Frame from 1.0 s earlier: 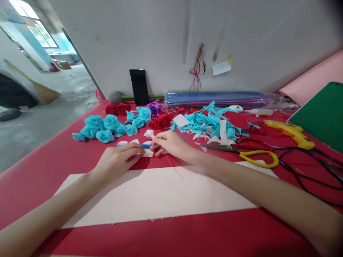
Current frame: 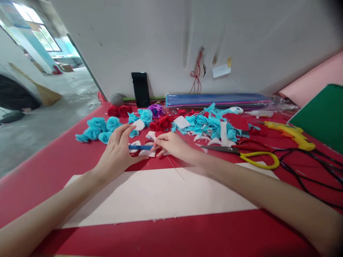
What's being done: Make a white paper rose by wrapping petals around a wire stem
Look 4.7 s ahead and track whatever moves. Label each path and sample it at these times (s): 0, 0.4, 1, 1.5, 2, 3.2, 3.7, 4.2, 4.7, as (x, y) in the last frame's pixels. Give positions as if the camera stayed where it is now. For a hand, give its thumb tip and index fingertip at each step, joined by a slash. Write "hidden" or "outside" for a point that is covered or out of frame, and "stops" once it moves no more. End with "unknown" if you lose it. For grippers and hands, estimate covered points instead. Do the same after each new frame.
white paper rose on a wire stem: (152, 136) (152, 136) (151, 136) (152, 136) hidden (150, 135) (151, 92) (213, 131) hidden
white paper petal: (138, 125) (123, 130) (124, 131) (124, 131) (122, 132) (124, 129) (129, 136) (151, 120) (224, 86)
left hand: (145, 147)/(140, 126) (128, 144)/(124, 128) (128, 144)/(125, 131) (127, 144)/(125, 131) (124, 141)/(124, 131) (123, 139)/(123, 129) (122, 133)/(120, 124) (107, 82)/(133, 117) (192, 108)/(196, 127)

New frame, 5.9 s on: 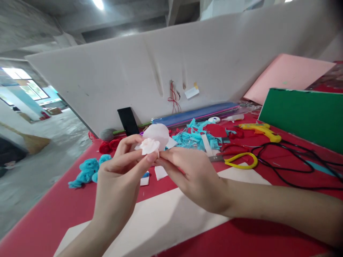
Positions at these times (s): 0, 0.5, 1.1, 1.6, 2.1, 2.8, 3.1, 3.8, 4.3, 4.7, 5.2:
white paper rose on a wire stem: (150, 147) (167, 127) (165, 134) (166, 169) (165, 172) (161, 168) (160, 168) (158, 157) (159, 144) (156, 147) (154, 146)
white paper petal: (157, 133) (150, 143) (152, 147) (146, 144) (156, 154) (155, 149) (153, 148) (149, 146) (148, 148) (148, 143) (148, 147)
left hand: (155, 152)/(156, 153) (146, 142)/(141, 135) (150, 144)/(147, 145) (140, 148)/(140, 143) (157, 169)/(158, 159) (156, 169)/(150, 151) (159, 169)/(151, 151) (159, 167)/(148, 151) (145, 153)/(142, 138) (152, 160)/(144, 136) (152, 157)/(149, 159)
right hand: (158, 161)/(156, 165) (167, 141)/(162, 155) (164, 146)/(160, 156) (168, 161)/(161, 172) (168, 166)/(162, 176) (158, 163)/(163, 173) (157, 164)/(160, 157) (159, 159)/(159, 175) (159, 155)/(160, 169) (156, 158)/(159, 173) (153, 162)/(155, 180)

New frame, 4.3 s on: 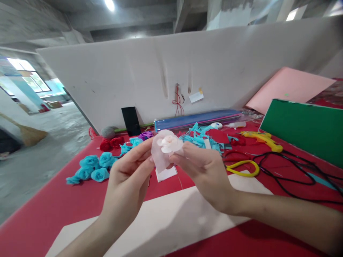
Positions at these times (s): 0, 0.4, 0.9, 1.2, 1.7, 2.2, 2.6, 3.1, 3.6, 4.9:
white paper rose on a wire stem: (171, 146) (169, 148) (166, 147) (165, 148) (164, 146) (160, 151) (156, 157) (153, 162) (155, 154) (166, 142)
white paper petal: (160, 148) (161, 144) (160, 148) (160, 150) (167, 154) (166, 155) (165, 160) (162, 165) (161, 155) (168, 143)
left hand: (157, 153)/(156, 138) (165, 160)/(158, 136) (164, 157)/(161, 160) (166, 162)/(162, 167) (163, 156)/(163, 160) (162, 160)/(161, 156) (164, 166)/(164, 165) (164, 165)/(161, 163) (163, 159)/(163, 161) (155, 159)/(166, 151)
right hand: (171, 156)/(170, 170) (169, 159)/(170, 175) (166, 163)/(166, 181) (166, 164)/(167, 183) (167, 163)/(163, 177) (165, 168)/(167, 183) (170, 170)/(171, 185) (177, 168)/(168, 175) (173, 167)/(170, 164) (178, 152)/(177, 150)

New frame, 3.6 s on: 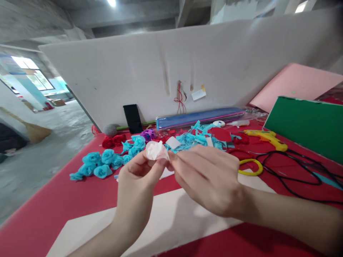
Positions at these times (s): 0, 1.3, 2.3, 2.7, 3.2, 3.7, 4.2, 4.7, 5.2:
white paper rose on a wire stem: (156, 151) (168, 139) (162, 148) (161, 153) (163, 148) (162, 149) (162, 150) (162, 151) (162, 156)
white paper petal: (162, 152) (170, 140) (166, 151) (165, 155) (166, 152) (164, 151) (164, 152) (163, 153) (163, 161)
left hand: (165, 156)/(165, 158) (157, 155)/(168, 148) (154, 161)/(156, 161) (153, 161)/(157, 159) (156, 155)/(156, 150) (157, 155)/(151, 161) (160, 156)/(151, 156) (161, 154)/(150, 163) (163, 160)/(157, 168)
right hand: (176, 164)/(172, 160) (181, 149)/(179, 146) (177, 159)/(171, 155) (177, 161)/(170, 165) (172, 159)/(169, 174) (171, 160)/(166, 174) (173, 163)/(168, 174) (175, 165)/(170, 174) (176, 169)/(173, 176)

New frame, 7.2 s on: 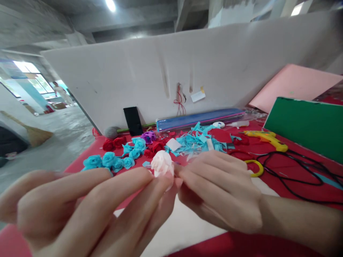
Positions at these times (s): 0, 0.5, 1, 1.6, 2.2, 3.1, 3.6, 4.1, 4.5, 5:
white paper rose on a wire stem: (162, 164) (160, 166) (168, 153) (167, 156) (160, 170) (160, 163) (168, 155) (173, 152) (172, 171) (180, 199)
white paper petal: (164, 169) (167, 166) (170, 162) (169, 167) hidden hidden (178, 166) (189, 156) (184, 162) (182, 178)
right hand: (176, 180)/(179, 183) (176, 180)/(188, 193) (180, 170)/(185, 187) (184, 168)/(181, 181) (177, 181)/(177, 189) (177, 180)/(176, 185) (181, 167)/(185, 188) (177, 162)/(168, 178) (173, 169)/(183, 185) (179, 186)/(182, 199)

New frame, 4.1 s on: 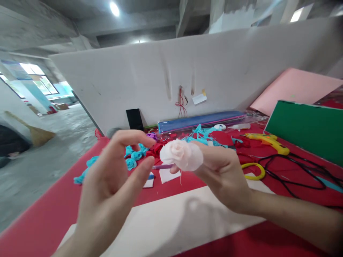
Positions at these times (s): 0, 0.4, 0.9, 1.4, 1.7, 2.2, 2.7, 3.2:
white paper rose on a wire stem: (178, 153) (177, 171) (185, 197) (172, 173) (178, 191) (172, 195) (171, 194) (168, 184)
white paper petal: (193, 157) (188, 162) (186, 178) (170, 157) (176, 169) (172, 174) (173, 176) (170, 167)
left hand: (150, 158)/(151, 144) (171, 174)/(180, 167) (182, 193)/(191, 194) (169, 171)/(175, 174) (179, 184)/(194, 166) (181, 188)/(187, 171) (182, 192)/(189, 170) (178, 187)/(182, 145)
right hand: (182, 163)/(174, 177) (177, 169)/(187, 185) (183, 186)/(187, 197) (177, 169)/(169, 176) (182, 173)/(176, 185) (175, 182)/(172, 189) (182, 185)/(181, 197) (174, 183)/(176, 193)

